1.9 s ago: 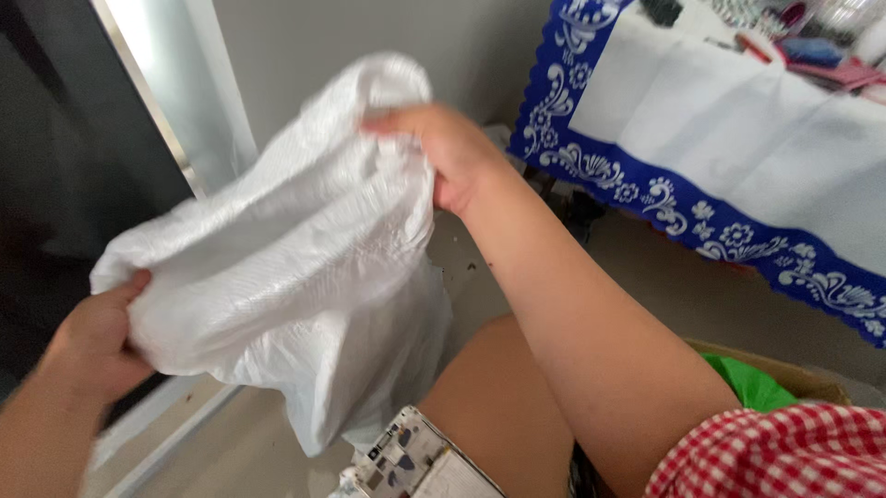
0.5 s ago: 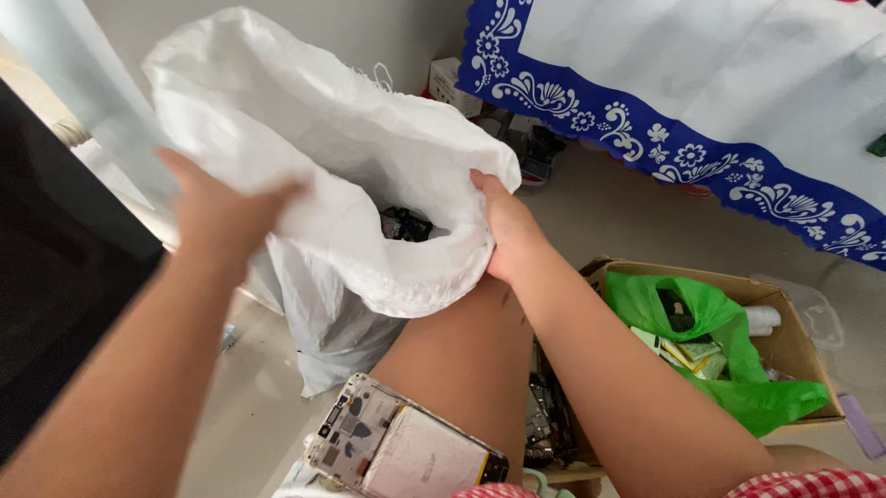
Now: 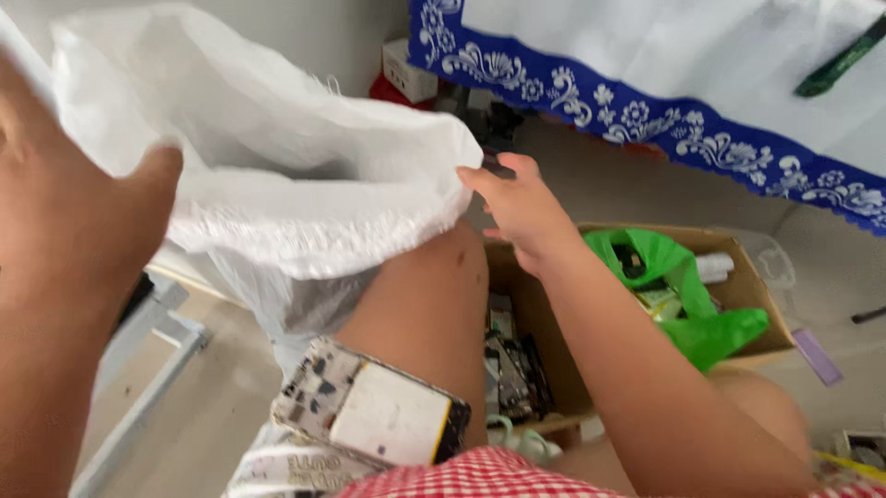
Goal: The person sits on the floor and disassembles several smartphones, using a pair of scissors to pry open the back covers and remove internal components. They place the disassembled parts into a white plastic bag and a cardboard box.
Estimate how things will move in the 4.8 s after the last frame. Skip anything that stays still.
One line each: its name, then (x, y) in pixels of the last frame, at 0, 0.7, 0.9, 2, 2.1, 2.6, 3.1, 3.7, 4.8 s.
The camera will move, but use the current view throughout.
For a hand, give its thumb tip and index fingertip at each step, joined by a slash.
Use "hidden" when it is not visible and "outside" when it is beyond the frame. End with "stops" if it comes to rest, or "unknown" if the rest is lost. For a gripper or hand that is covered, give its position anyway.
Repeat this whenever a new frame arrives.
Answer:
white woven sack: (270, 173) (443, 205) stops
opened white phone chassis: (371, 408) (432, 334) (467, 301) (545, 270) (539, 269) (559, 244) (566, 245) (555, 249) (467, 308)
white battery with yellow edge: (390, 415) (448, 351) (484, 314) hidden hidden hidden hidden hidden (480, 318)
left hand: (180, 155)/(81, 91) (400, 238)/(413, 271) (437, 191)/(500, 228) (571, 235)/(579, 267) (569, 239)/(586, 259) (607, 242)/(591, 219) (628, 251)/(594, 215) (579, 227)/(586, 242) (459, 207)/(515, 257)
right hand: (462, 180)/(495, 170) (487, 364)/(482, 368) (521, 333)/(509, 340) (573, 260)/(568, 284) (576, 261)/(572, 284) (605, 241)/(582, 270) (585, 246)/(561, 248) (585, 247)/(570, 267) (505, 413)/(503, 396)

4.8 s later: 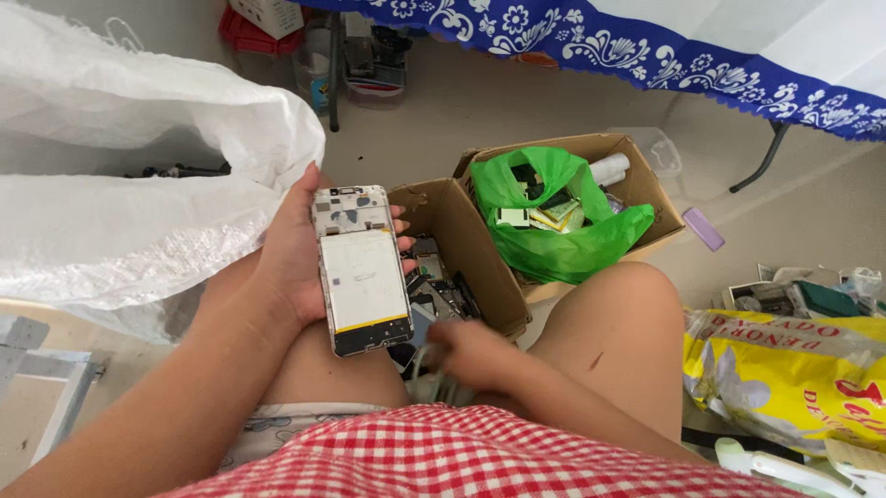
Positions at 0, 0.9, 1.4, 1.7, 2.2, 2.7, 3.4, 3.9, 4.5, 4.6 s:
opened white phone chassis: (361, 270) (381, 292) (382, 294) (384, 300) (383, 308) (378, 314) (384, 313) (381, 318) (375, 303) (385, 306)
white battery with yellow edge: (364, 279) (380, 310) (379, 313) (380, 321) (379, 327) (374, 332) (380, 331) (377, 334) (374, 319) (381, 323)
scissors with mint green handles: (432, 376) (537, 191) (515, 198) (499, 200) (477, 196) (469, 197) (491, 195) (485, 217) (506, 205) (512, 203)
left hand: (311, 163)/(393, 205) (356, 177)/(437, 236) (360, 182)/(435, 238) (373, 195)/(439, 235) (385, 206)/(447, 262) (392, 207)/(451, 265) (378, 209)/(438, 259) (391, 216)/(442, 268) (367, 198)/(431, 242) (378, 200)/(441, 246)
right hand: (436, 359)/(433, 343) (609, 98)/(595, 99) (575, 94)/(560, 87) (540, 90)/(523, 74) (499, 74)/(480, 64) (473, 111)/(460, 112) (529, 100)/(512, 97) (504, 139)/(488, 144) (566, 128)/(546, 123) (559, 115)/(540, 112)

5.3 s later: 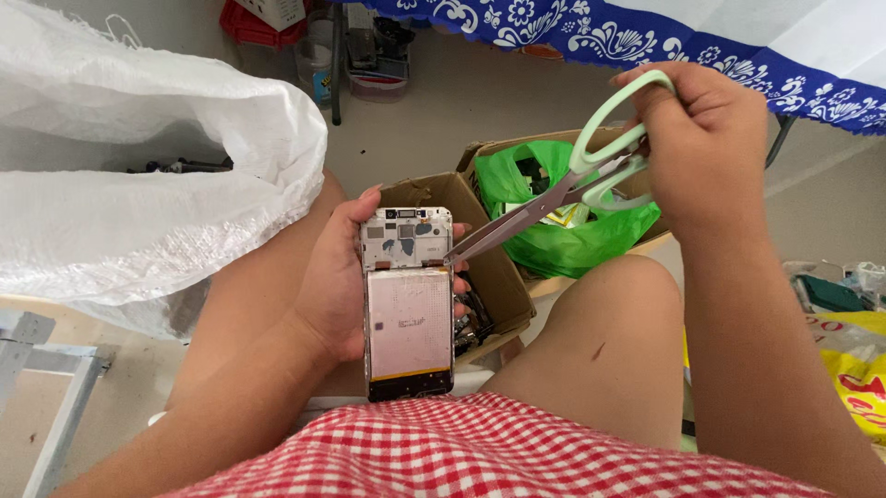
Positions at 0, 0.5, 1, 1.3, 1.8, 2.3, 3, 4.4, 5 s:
opened white phone chassis: (408, 303) (413, 310) (417, 315) (420, 315) (428, 334) (421, 338) (414, 319) (335, 251) (231, 179)
white battery with yellow edge: (411, 324) (414, 332) (417, 337) (419, 337) (424, 360) (418, 361) (418, 343) (349, 261) (341, 174)
scissors with mint green handles: (570, 187) (576, 189) (574, 195) (573, 195) (525, 203) (505, 223) (532, 218) (453, 385) (453, 385)
left hand: (371, 190)/(464, 231) (383, 198)/(469, 243) (394, 200)/(476, 251) (399, 202)/(480, 252) (433, 225)/(494, 286) (418, 233)/(482, 287) (386, 216)/(462, 257) (268, 134)/(340, 163) (55, 65)/(136, 97)
right hand: (643, 84)/(620, 81) (657, 78)/(629, 71) (657, 70)/(635, 63) (655, 60)/(629, 48) (536, 87)/(508, 79) (507, 145)/(486, 148) (565, 142)/(551, 145) (334, 290)/(345, 263) (369, 172)/(380, 174)

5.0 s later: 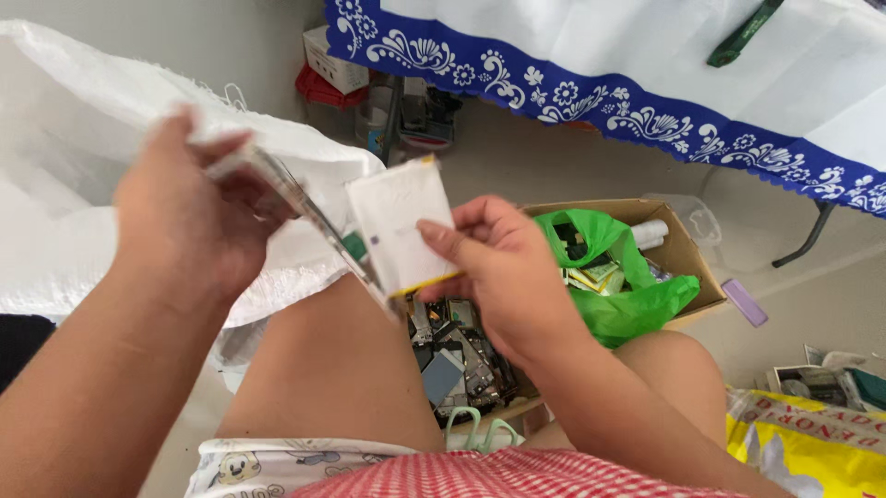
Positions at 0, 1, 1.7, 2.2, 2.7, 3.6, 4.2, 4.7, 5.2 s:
white woven sack: (152, 187) (152, 187) (196, 188) (189, 215) (191, 253) stops
opened white phone chassis: (307, 221) (185, 213) hidden hidden hidden hidden hidden hidden hidden
white battery with yellow edge: (406, 227) (540, 210) (597, 282) hidden hidden hidden hidden hidden hidden
phone stack topped by white smartphone: (440, 376) (440, 376) (440, 376) (440, 376) (440, 376) (430, 364) (436, 364) (421, 324) (415, 335)
left hand: (196, 124)/(248, 151) (168, 195)/(196, 216) (335, 236)/(294, 231) (371, 293)/(319, 232) (372, 262)/(332, 200) (468, 279)/(457, 277) (463, 284)/(427, 277) (449, 290)/(419, 273) (446, 293)/(417, 278)
right hand: (430, 228)/(437, 229) (561, 206)/(561, 211) (611, 283)/(608, 283) (540, 298)/(535, 300) (471, 357)/(477, 363) (428, 356)/(457, 357) (455, 329)/(443, 329) (468, 329)/(468, 340) (439, 380)/(473, 343)

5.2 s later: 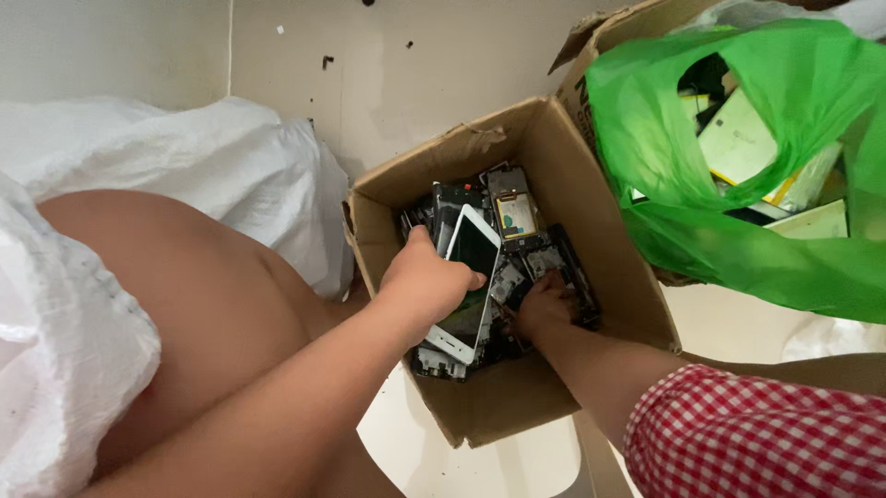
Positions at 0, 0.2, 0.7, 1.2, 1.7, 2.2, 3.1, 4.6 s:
phone stack topped by white smartphone: (462, 284) (465, 290) (477, 295) (486, 272) (484, 231) (424, 195) (402, 210) (388, 266)
bunch of dark phone frames: (551, 277) (548, 280) (552, 278) (549, 273) (570, 289) (644, 387) (442, 457) (545, 485)
left hand: (477, 281)/(431, 245) (481, 284)/(432, 242) (494, 290)/(447, 247) (493, 281)/(453, 239) (493, 280)/(457, 228) (244, 309)/(408, 345) (232, 347)/(448, 422) (470, 442)/(704, 438)
right hand: (503, 330)/(552, 272) (507, 330)/(546, 279) (508, 306)/(558, 278) (556, 296)/(557, 298) (575, 284)/(577, 281) (679, 385)/(661, 351) outside/(582, 350) unknown

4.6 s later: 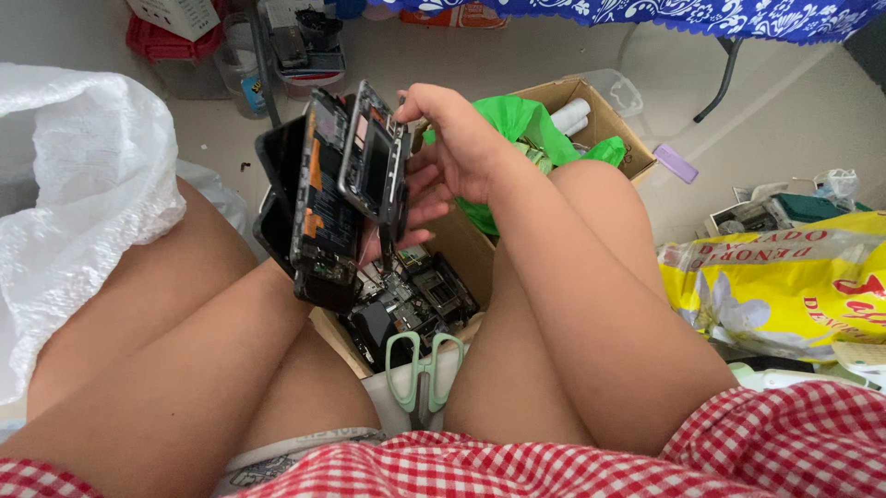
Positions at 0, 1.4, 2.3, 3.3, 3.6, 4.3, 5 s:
phone stack topped by white smartphone: (312, 201) (365, 238) (337, 182) (353, 183) (358, 188) (363, 193) (365, 194)
bunch of dark phone frames: (377, 159) outside hidden hidden hidden hidden hidden
opened phone with black battery and orange tabs: (327, 194) hidden (367, 187) (421, 144) (406, 169) (409, 179) (409, 170)
left hand: (355, 151)/(421, 158) (299, 125)/(368, 142) (282, 120)/(355, 138) (350, 138)/(373, 152) (363, 143)/(384, 154) (367, 147)/(382, 156) (375, 153)/(375, 152)
right hand: (408, 113)/(399, 103) outside (387, 192)/(356, 206) (459, 150)/(446, 159) (421, 186)/(435, 160) (416, 194)/(419, 170) (388, 197)/(415, 182)

